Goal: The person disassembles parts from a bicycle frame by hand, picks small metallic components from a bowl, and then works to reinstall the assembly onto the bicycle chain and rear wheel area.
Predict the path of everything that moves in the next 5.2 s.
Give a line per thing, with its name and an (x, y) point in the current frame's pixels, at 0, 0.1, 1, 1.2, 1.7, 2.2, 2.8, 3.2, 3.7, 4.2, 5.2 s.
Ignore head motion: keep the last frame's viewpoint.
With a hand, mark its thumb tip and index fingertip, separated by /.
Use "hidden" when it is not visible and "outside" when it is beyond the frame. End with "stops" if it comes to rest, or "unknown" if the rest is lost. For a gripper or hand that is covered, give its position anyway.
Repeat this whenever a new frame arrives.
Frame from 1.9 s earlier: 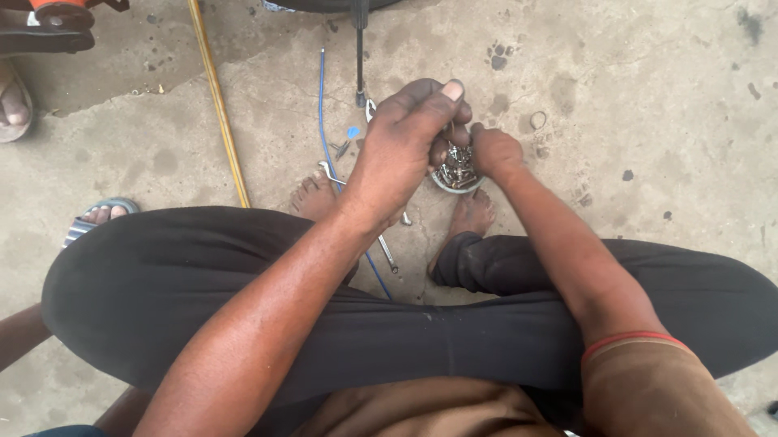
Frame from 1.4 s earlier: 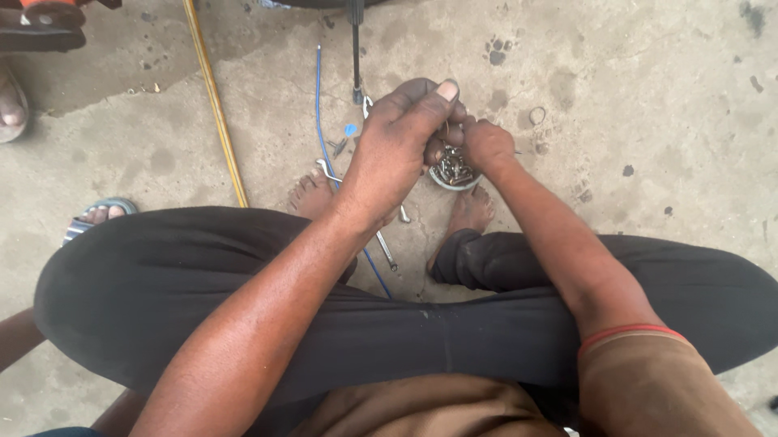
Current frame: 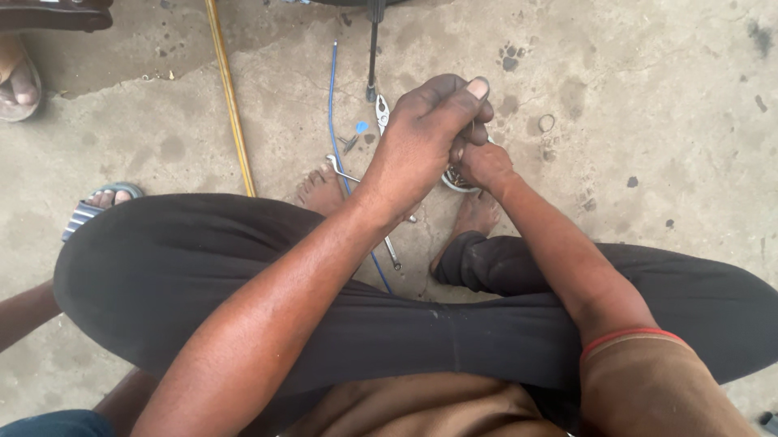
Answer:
silver bolt: hidden hidden (536, 88) (525, 135) (504, 120) (490, 119) (497, 119) (491, 114) (502, 117) (513, 120) (535, 114)
rusty metal washer: (473, 125) (471, 124) (483, 131) (481, 123) (484, 111) (481, 121) hidden hidden hidden hidden hidden
thin dark bolt: hidden hidden (562, 126) (549, 171) (535, 172) hidden hidden hidden hidden hidden hidden
left hand: (478, 88)/(483, 118) (476, 91)/(482, 123) (478, 107)/(493, 117) (480, 114)/(488, 109) (479, 95)/(484, 98) (475, 102)/(480, 102) (481, 109)/(482, 103) (481, 111)/(483, 96) (512, 120)/(520, 115) (515, 126)/(522, 115) (488, 106)/(497, 104)
right hand: (458, 163)/(456, 156) (454, 162)/(452, 151) (551, 80)/(538, 80) (546, 124)/(528, 121) (524, 127)/(509, 111) (510, 127)/(512, 109) (513, 126)/(515, 113) (492, 125)/(509, 111) (523, 136)/(528, 126) (522, 131)/(531, 122) (544, 119)/(545, 95)

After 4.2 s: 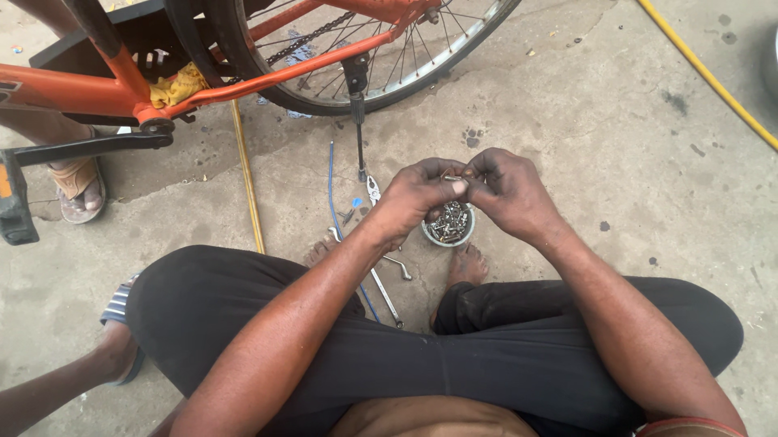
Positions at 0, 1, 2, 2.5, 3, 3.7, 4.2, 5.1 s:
silver bolt: (455, 178) (467, 171) (473, 165) (476, 162) (468, 174) stops
rusty metal washer: hidden hidden (444, 161) (441, 170) (450, 180) stops
thin dark bolt: hidden hidden hidden (493, 204) (483, 208) (484, 204) (483, 204) (476, 214)
left hand: (455, 181)/(461, 174) (434, 171)/(442, 169) (393, 136)/(447, 151) (435, 166)/(445, 158) (443, 175)/(455, 169) (441, 173)/(454, 168) (443, 174)/(458, 172) (442, 176)/(457, 178)
right hand: (462, 185)/(469, 179) (474, 173)/(471, 157) (435, 196)/(435, 182) (481, 168)/(479, 152) (475, 176)/(474, 162) (481, 173)/(473, 166) (476, 178)/(476, 168) (477, 181)/(477, 171)

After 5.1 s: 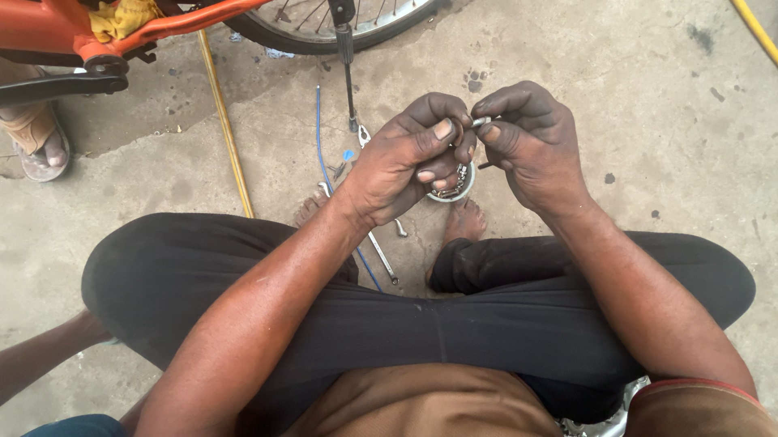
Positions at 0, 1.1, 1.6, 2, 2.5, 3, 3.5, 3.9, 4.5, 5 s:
silver bolt: (480, 121) (479, 131) (479, 127) (473, 132) (465, 130) (447, 160) (445, 150) (438, 144) (443, 139) (446, 135)
thin dark bolt: (485, 165) hidden (518, 156) hidden hidden hidden hidden hidden hidden hidden
left hand: (445, 120)/(463, 123) (452, 130)/(469, 132) (448, 128)/(466, 125) (443, 133)/(458, 128) (441, 129)/(459, 116) (443, 130)/(447, 132) (426, 109)/(451, 113) (411, 105)/(443, 99) (449, 125)/(438, 135) (438, 122)/(453, 127)
right hand: (487, 125)/(487, 113) (499, 120)/(483, 131) (476, 197)/(481, 110) (468, 191)/(474, 112) (464, 142)/(478, 119) (452, 170)/(457, 150) (456, 167)/(463, 153) (453, 161)/(453, 146) (451, 166)/(451, 150) (446, 160)/(454, 145)

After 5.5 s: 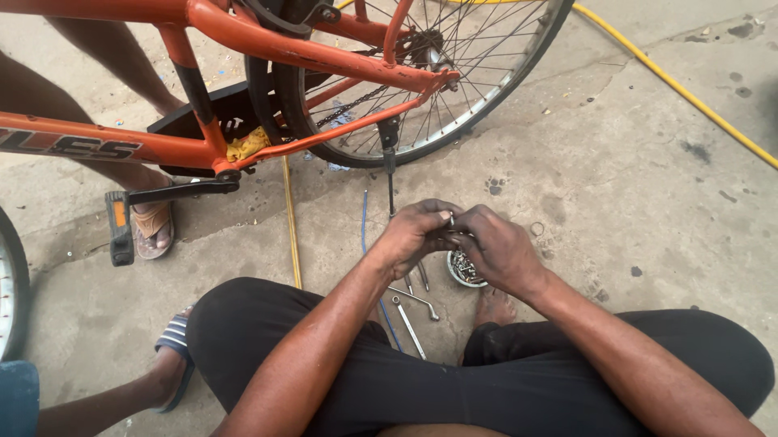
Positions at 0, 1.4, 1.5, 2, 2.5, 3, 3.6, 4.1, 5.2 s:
thin dark bolt: hidden (428, 219) (419, 219) (404, 206) (410, 187) hidden hidden hidden hidden
left hand: (449, 211)/(455, 215) (424, 196)/(413, 215) (417, 195)/(408, 216) (391, 183)/(394, 207) (362, 153)/(369, 160) (383, 152)/(392, 155) (378, 147)/(386, 151) (372, 126)/(373, 129) (382, 110)/(390, 115)
right hand: (453, 241)/(457, 227) (435, 229)/(435, 218) (427, 228)/(429, 218) (416, 211)/(416, 203) (403, 143)/(403, 143) (396, 130)/(396, 132) (395, 128)/(398, 139) (390, 125)/(387, 135) (392, 123)/(390, 134)

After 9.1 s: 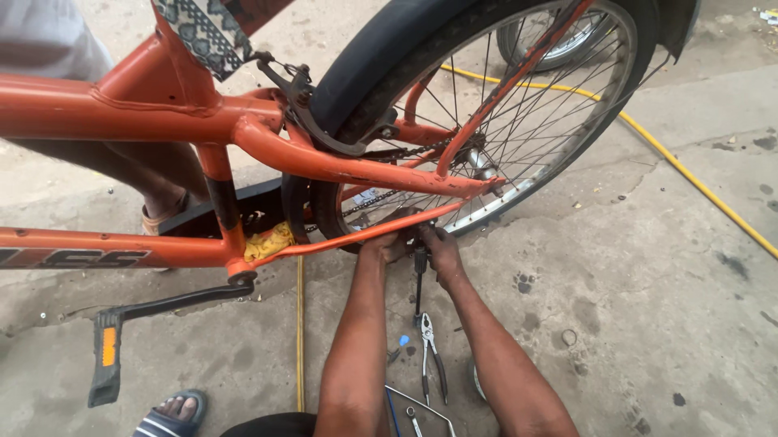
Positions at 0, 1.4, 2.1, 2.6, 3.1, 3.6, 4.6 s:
black bicycle kickstand: (421, 262) (394, 257) (395, 263) (393, 262) (393, 258) (389, 260) (387, 264)
left hand: (408, 210)/(414, 213) (425, 232)/(405, 221) (424, 232)/(402, 224) (415, 217)/(402, 218) (413, 217)/(399, 218) stops
right hand: (423, 225)/(419, 235) (415, 229)/(400, 232) (415, 234)/(402, 237) (411, 232)/(399, 236) (410, 233)/(397, 236) stops

